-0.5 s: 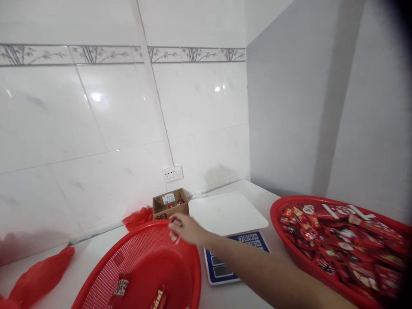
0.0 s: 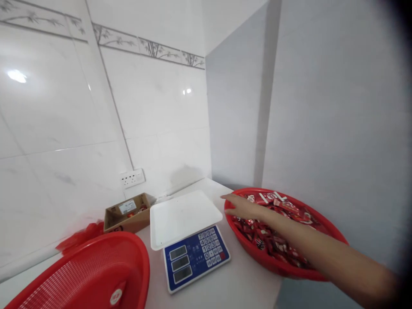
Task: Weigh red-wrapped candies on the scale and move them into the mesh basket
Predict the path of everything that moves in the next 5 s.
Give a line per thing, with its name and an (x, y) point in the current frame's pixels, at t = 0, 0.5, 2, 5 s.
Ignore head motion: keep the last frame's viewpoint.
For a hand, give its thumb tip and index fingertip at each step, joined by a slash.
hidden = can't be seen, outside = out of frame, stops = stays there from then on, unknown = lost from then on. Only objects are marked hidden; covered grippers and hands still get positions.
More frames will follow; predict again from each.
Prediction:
small handful of red-wrapped candies: hidden hidden (161, 216) (175, 235)
right hand: (224, 212)/(218, 197) (248, 229)/(238, 212) (191, 216)/(187, 202) unknown

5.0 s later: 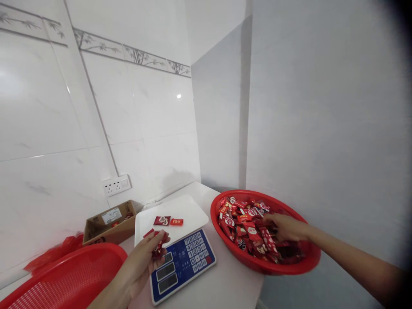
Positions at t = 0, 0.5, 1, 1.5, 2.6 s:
small handful of red-wrapped candies: (158, 243) (154, 245) (152, 249) (148, 253) (198, 305)
left hand: (165, 231)/(167, 234) (161, 235)/(161, 234) (169, 245)/(164, 240) (162, 249)/(158, 243) outside

